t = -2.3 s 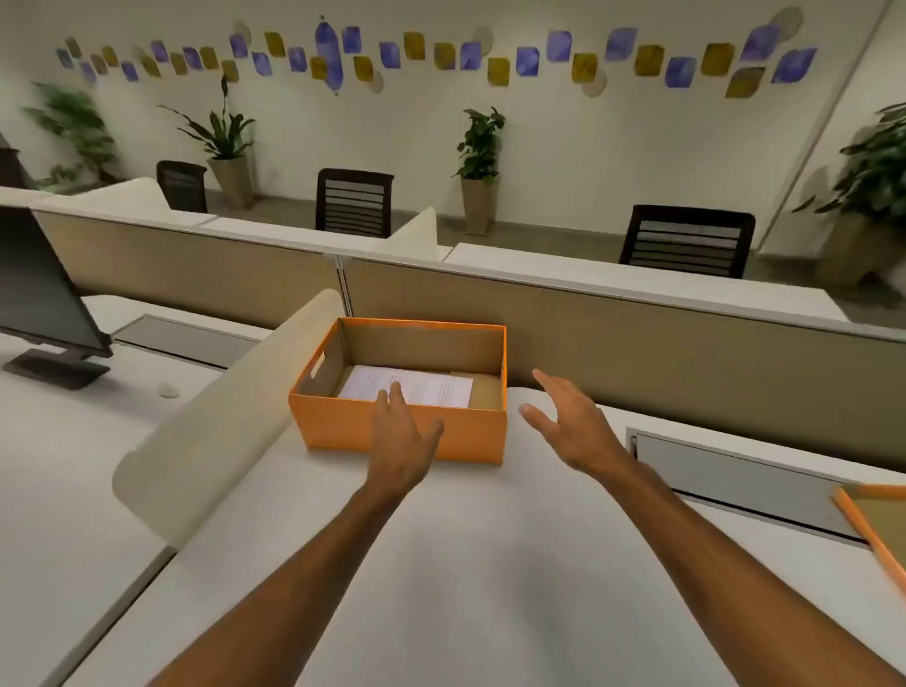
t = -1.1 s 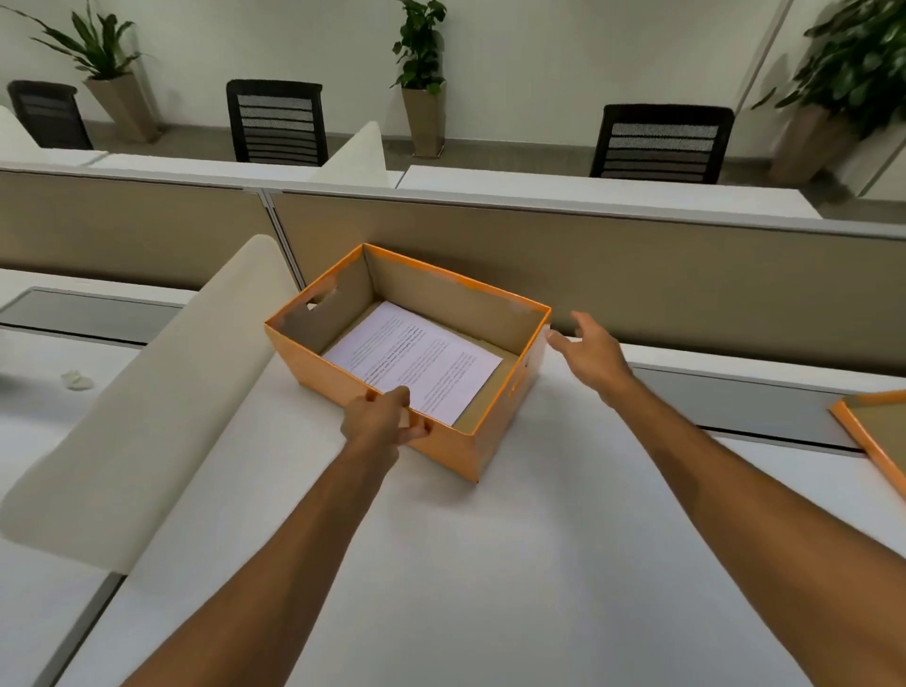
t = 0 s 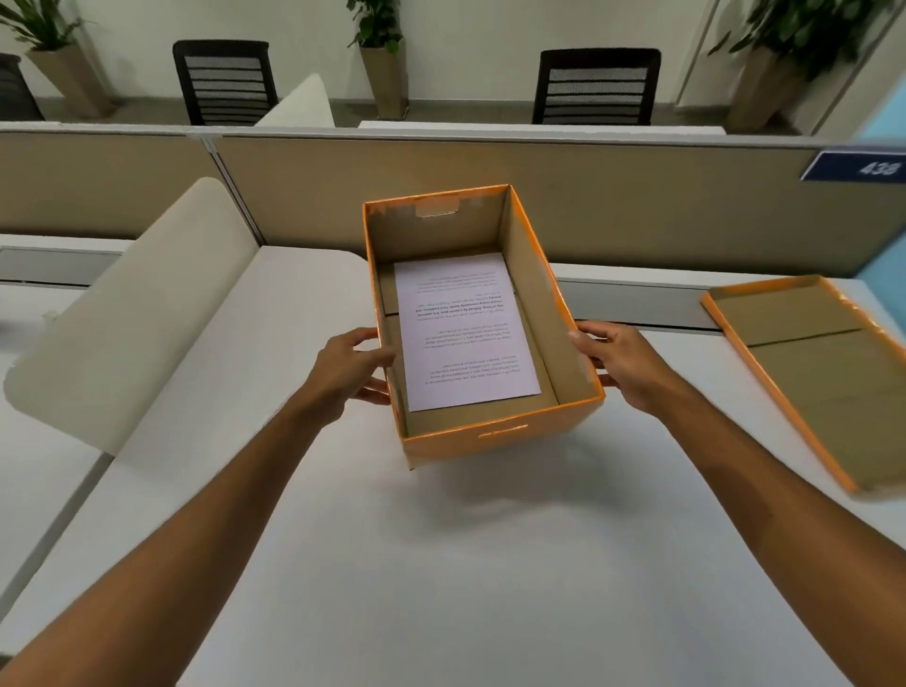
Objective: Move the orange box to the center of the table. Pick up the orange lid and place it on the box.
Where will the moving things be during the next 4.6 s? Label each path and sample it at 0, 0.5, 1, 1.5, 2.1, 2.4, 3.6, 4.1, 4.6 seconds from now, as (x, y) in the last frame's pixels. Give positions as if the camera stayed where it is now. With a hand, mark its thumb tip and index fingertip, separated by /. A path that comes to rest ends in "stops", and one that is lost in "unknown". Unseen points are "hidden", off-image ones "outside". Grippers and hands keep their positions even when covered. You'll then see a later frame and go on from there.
orange cardboard box: (470, 326) (590, 421) (595, 482) (592, 494) (576, 472) stops
orange box lid: (824, 375) (824, 375) (824, 375) (824, 375) (824, 375) (824, 375) (827, 375) (846, 348) outside
left hand: (400, 352)/(384, 331) (501, 456)/(490, 420) (507, 497)/(503, 467) (506, 510)/(492, 475) (622, 512)/(581, 446) (787, 507)/(757, 453) (850, 454)/(842, 455) outside/(901, 393) outside
right hand: (573, 328)/(561, 322) (737, 467)/(720, 439) (751, 556)/(732, 529) (745, 576)/(727, 545) (828, 567)/(814, 542) outside/(899, 531) outside/(893, 490) outside outside

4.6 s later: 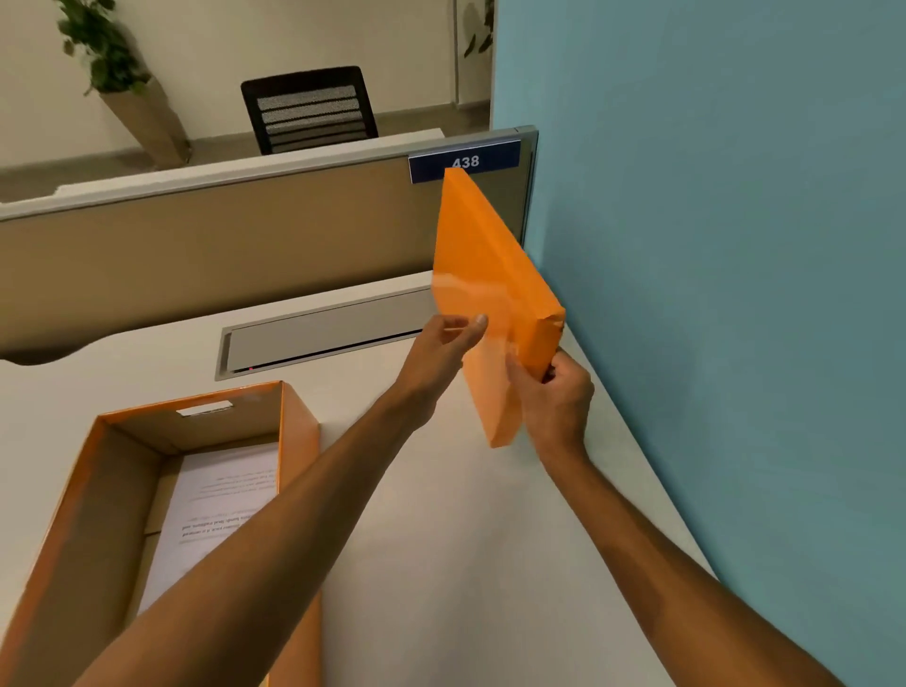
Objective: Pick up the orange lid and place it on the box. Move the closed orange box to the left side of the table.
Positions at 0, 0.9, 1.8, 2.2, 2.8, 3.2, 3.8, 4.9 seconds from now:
orange box lid: (493, 300) (386, 303) (75, 549) (93, 606) (101, 626) (119, 618) (135, 604) (191, 570)
left hand: (485, 311)/(471, 320) (323, 380)/(301, 364) outside outside outside outside/(2, 669) outside (58, 481)/(53, 452)
right hand: (508, 354)/(519, 364) (527, 355)/(519, 359) (217, 604)/(255, 551) (240, 660)/(257, 617) (242, 671)/(260, 629) (254, 664)/(276, 615) (246, 583)/(279, 550) (263, 425)/(292, 395)

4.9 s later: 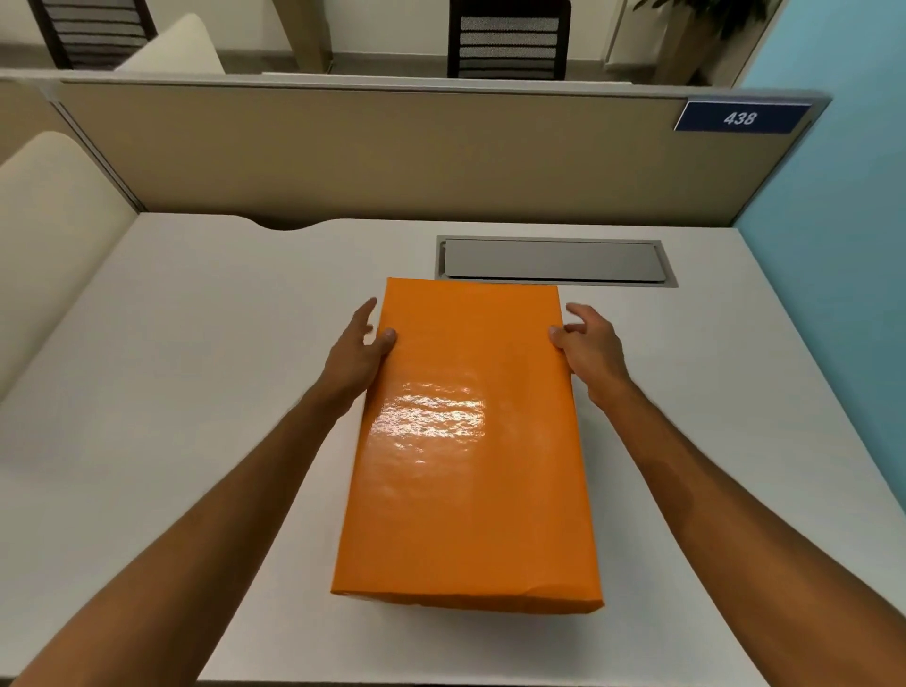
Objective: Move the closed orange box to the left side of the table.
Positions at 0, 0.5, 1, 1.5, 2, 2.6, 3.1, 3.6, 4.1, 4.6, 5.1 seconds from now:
orange cardboard box: hidden hidden hidden (466, 629) (473, 625) (432, 556) (302, 488) (129, 406) (79, 360) stops
orange box lid: (470, 432) (472, 436) (472, 434) (472, 437) (472, 439) (413, 383) (307, 339) (165, 282) (112, 250) (107, 247) (96, 243)
left hand: (397, 326)/(375, 302) (412, 303)/(393, 276) (405, 337)/(378, 300) (383, 416)/(369, 379) (385, 434)/(367, 389) (320, 384)/(297, 347) (204, 334)/(195, 304) (67, 272)/(74, 251) (27, 238)/(37, 223) (24, 234)/(33, 220) (16, 225)/(13, 215)
right hand: (551, 325)/(568, 307) (539, 300)/(550, 285) (546, 338)/(571, 296) (562, 408)/(572, 376) (561, 435)/(566, 399) (501, 363)/(506, 332) (387, 322)/(406, 297) (224, 273)/(271, 255) (158, 247)/(210, 231) (150, 240)/(201, 225) (156, 236)/(200, 238)

